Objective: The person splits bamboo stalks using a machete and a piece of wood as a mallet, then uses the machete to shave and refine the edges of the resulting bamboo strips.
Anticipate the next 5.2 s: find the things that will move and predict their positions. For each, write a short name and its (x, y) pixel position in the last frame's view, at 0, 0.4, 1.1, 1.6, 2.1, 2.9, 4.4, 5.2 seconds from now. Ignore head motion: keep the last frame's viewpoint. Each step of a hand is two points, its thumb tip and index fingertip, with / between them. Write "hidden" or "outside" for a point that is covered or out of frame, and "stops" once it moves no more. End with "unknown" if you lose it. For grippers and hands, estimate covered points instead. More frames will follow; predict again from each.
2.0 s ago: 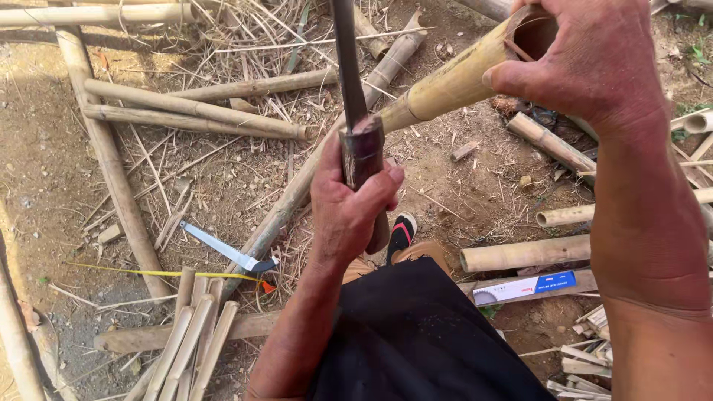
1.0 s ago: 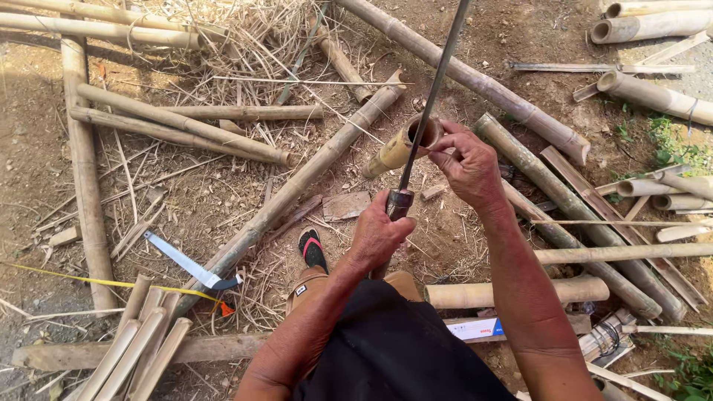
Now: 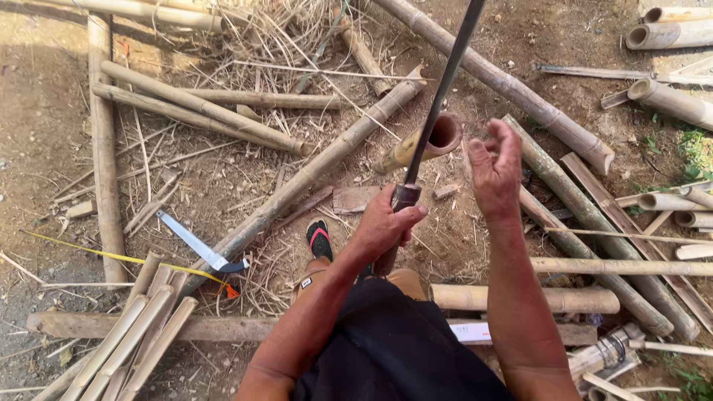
machete with dark handle: (431, 117) (448, 135) (420, 217) (420, 222) (497, 201) (419, 218) (440, 151) (402, 174)
yellowish hollow bamboo stalk: (417, 145) (446, 163) (449, 192) (446, 188) (445, 182) (449, 173) (446, 153) (436, 159)
left hand: (424, 204)/(410, 196) (415, 228)/(408, 219) (421, 230)/(409, 225) (414, 233)/(407, 229) (418, 239)/(419, 226) (412, 229)/(410, 220) (410, 223)/(405, 216) (389, 241)/(384, 237)
right hand: (470, 141)/(492, 121) (514, 161)/(517, 145) (531, 247)/(531, 248) (510, 246)/(516, 243) (500, 237)/(508, 231) (489, 223)/(492, 213) (476, 182)/(477, 168) (467, 193)/(476, 171)

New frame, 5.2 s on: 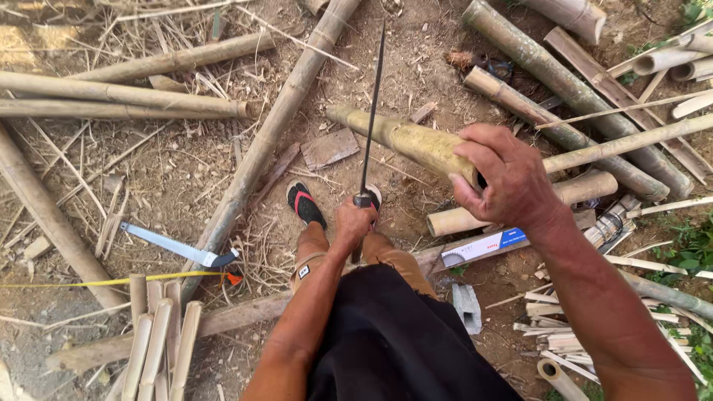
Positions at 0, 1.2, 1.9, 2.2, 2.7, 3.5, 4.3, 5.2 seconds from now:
machete with dark handle: (371, 128) (386, 111) (389, 108) (388, 120) (389, 108) (407, 116) (404, 123) (383, 127)
yellowish hollow bamboo stalk: (407, 138) (413, 133) (413, 141) (411, 138) (404, 139) (408, 145) (397, 153) (396, 153)
left hand: (374, 211)/(368, 207) (380, 200)/(376, 202) (388, 196)/(382, 194) (392, 197)/(387, 197) (386, 201)/(381, 200) (383, 211)/(372, 195) (382, 212)/(373, 204) (375, 217)/(370, 212)
right hand: (454, 174)/(461, 147) (459, 185)/(476, 138) (454, 175)/(490, 132) (459, 168)/(502, 129) (450, 180)/(456, 125) (454, 191)/(456, 177) (457, 195)/(461, 181) (463, 186)/(455, 151)

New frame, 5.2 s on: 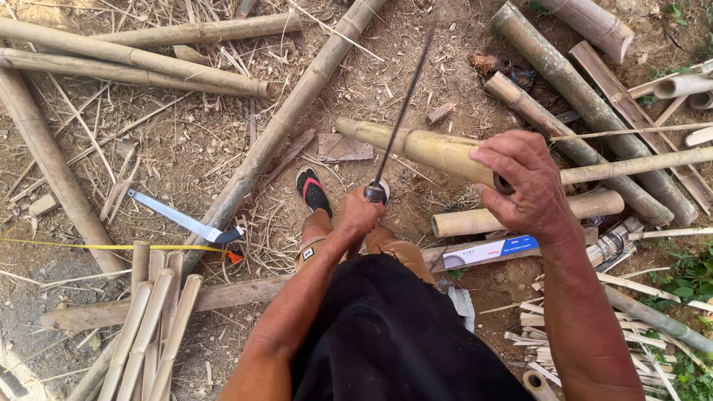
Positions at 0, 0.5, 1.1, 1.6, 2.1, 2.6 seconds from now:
machete with dark handle: (399, 120) (399, 137) (401, 128) (403, 137) (414, 137) (399, 142)
yellowish hollow bamboo stalk: (417, 146) (404, 156) (405, 157) (408, 165) (404, 166) (399, 166)
left hand: (379, 209)/(375, 204) (370, 211)/(362, 201) (369, 222)/(371, 216) (381, 214)/(373, 208) (381, 221)/(372, 214) (370, 220)/(362, 214)
right hand: (479, 187)/(478, 151) (472, 215)/(465, 191) (471, 208)/(481, 178) (474, 215)/(497, 184) (451, 235)/(452, 227) (452, 233)/(443, 218)

